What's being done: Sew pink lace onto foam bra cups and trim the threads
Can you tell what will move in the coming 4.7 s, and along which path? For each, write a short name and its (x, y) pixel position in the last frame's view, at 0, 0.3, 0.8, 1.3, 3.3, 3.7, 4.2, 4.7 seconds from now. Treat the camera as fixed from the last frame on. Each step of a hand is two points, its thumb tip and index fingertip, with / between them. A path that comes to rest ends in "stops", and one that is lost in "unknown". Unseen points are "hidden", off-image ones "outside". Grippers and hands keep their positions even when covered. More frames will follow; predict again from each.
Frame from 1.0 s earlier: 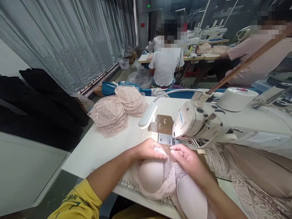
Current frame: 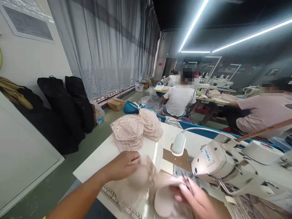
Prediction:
pink lace foam bra cup: (136, 181) (128, 121) (130, 126) stops
pink lace foam bra cup: (167, 196) (148, 111) (150, 118) stops
black thread snips: (188, 184) (160, 121) (174, 172) hidden outside outside outside outside
pink lace foam bra cup: hidden hidden hidden hidden (172, 188) (178, 196) (176, 196) outside
pink lace foam bra cup: hidden hidden hidden hidden outside outside (140, 194) (141, 183)
left hand: (138, 164)/(134, 167) (130, 109)/(133, 108) (140, 128)/(140, 121) (151, 142)/(153, 133) outside/(189, 212) outside (146, 169)/(150, 151) outside
right hand: (181, 182)/(173, 182) (155, 122)/(153, 117) (174, 172)/(166, 169) unknown

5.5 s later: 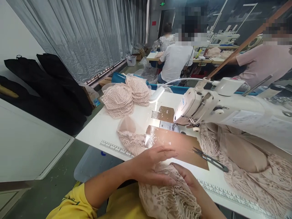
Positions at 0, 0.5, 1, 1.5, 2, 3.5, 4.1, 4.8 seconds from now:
pink lace foam bra cup: (168, 193) (176, 184) (169, 178) (169, 159) (167, 168) (172, 158) (157, 123) (161, 138)
left hand: (176, 189)/(182, 155) (167, 168)/(160, 174) (165, 157)/(156, 170) (173, 175)/(173, 158) (163, 174)/(169, 142) (180, 150)/(175, 153) (170, 131)/(167, 130) (173, 135)/(176, 134)
right hand: (166, 180)/(166, 179) (177, 169)/(177, 149) (179, 170)/(170, 166) (178, 161)/(175, 158) (172, 168)/(170, 169) (179, 145)/(181, 155) (186, 139)/(181, 139) (184, 141)/(172, 136)

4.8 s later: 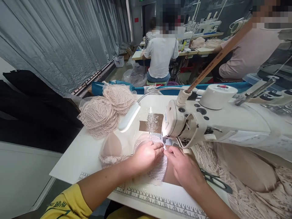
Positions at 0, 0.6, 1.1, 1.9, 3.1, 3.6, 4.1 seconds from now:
pink lace foam bra cup: (151, 157) (150, 150) (150, 143) (104, 154) stops
pink lace foam bra cup: (113, 150) (113, 150) (113, 150) (110, 165) hidden hidden hidden
left hand: (163, 153)/(166, 149) (162, 146)/(164, 144) (159, 144)/(162, 139) (94, 151)/(97, 150) unknown
right hand: (176, 157)/(163, 151) (174, 154)/(163, 145) (175, 156)/(163, 146) (168, 155)/(164, 149) unknown

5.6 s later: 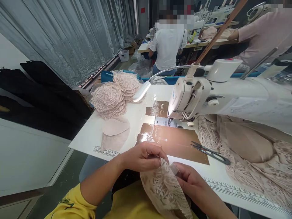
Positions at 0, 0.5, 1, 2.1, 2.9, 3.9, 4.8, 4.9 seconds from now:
pink lace foam bra cup: (164, 189) (171, 177) (167, 171) (165, 174) (169, 176) (137, 110) (156, 132) (155, 132)
left hand: (166, 166)/(169, 170) (165, 157)/(156, 164) (162, 158)/(150, 164) (166, 172)/(163, 167) (168, 159)/(166, 163) (143, 113)/(141, 120) (167, 132)/(169, 132) (167, 132)/(169, 131)
right hand: (170, 180)/(167, 181) (182, 159)/(175, 145) (181, 171)/(179, 155) (171, 161)/(173, 171) (175, 158)/(172, 157) (190, 143)/(186, 145) (178, 137)/(168, 135) (179, 137)/(168, 134)

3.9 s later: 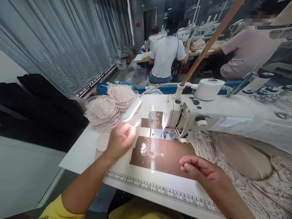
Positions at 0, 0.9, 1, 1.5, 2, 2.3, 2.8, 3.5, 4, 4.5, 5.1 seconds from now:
pink lace foam bra cup: (130, 126) (151, 146) (151, 146) (152, 138) (150, 136) (151, 135) (151, 168) (152, 167) (154, 167) (155, 164) (151, 153)
left hand: (136, 129)/(134, 136) (162, 147)/(165, 146) (162, 147)/(165, 145) (162, 142)/(166, 139) (159, 140)/(165, 134) (155, 139)/(159, 131) (152, 144)/(158, 139) (156, 146)/(149, 143) (160, 150)/(162, 149) (160, 150)/(165, 141) (154, 146)/(163, 141)
right hand: (185, 162)/(181, 163) (174, 152)/(164, 149) (175, 151)/(164, 148) (175, 149)/(164, 141) (175, 150)/(164, 142) (173, 149)/(165, 144) (171, 155)/(161, 151) (170, 154)/(163, 153) (174, 155)/(168, 155) (176, 151)/(167, 146) (174, 150)/(166, 146)

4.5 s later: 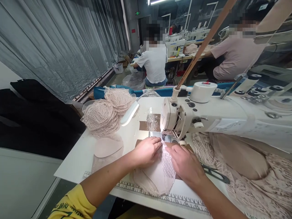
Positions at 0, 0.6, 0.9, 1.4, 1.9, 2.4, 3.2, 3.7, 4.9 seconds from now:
pink lace foam bra cup: (155, 168) (150, 157) (148, 155) (147, 154) (147, 154) (146, 148) (146, 135) (147, 130) (149, 152)
left hand: (159, 153)/(164, 144) (153, 149)/(162, 144) (157, 158)/(163, 154) (162, 163)/(164, 160) (156, 157)/(163, 150) (154, 151)/(163, 144) (157, 144)/(163, 141) (155, 141)/(162, 138) (160, 150)/(163, 144)
right hand: (176, 154)/(166, 149) (173, 152)/(165, 149) (176, 153)/(168, 150) (180, 166)/(168, 163) (178, 166)/(168, 164) (175, 159)/(165, 157) (175, 149)/(163, 142) (175, 148)/(164, 142) (172, 150)/(163, 144)

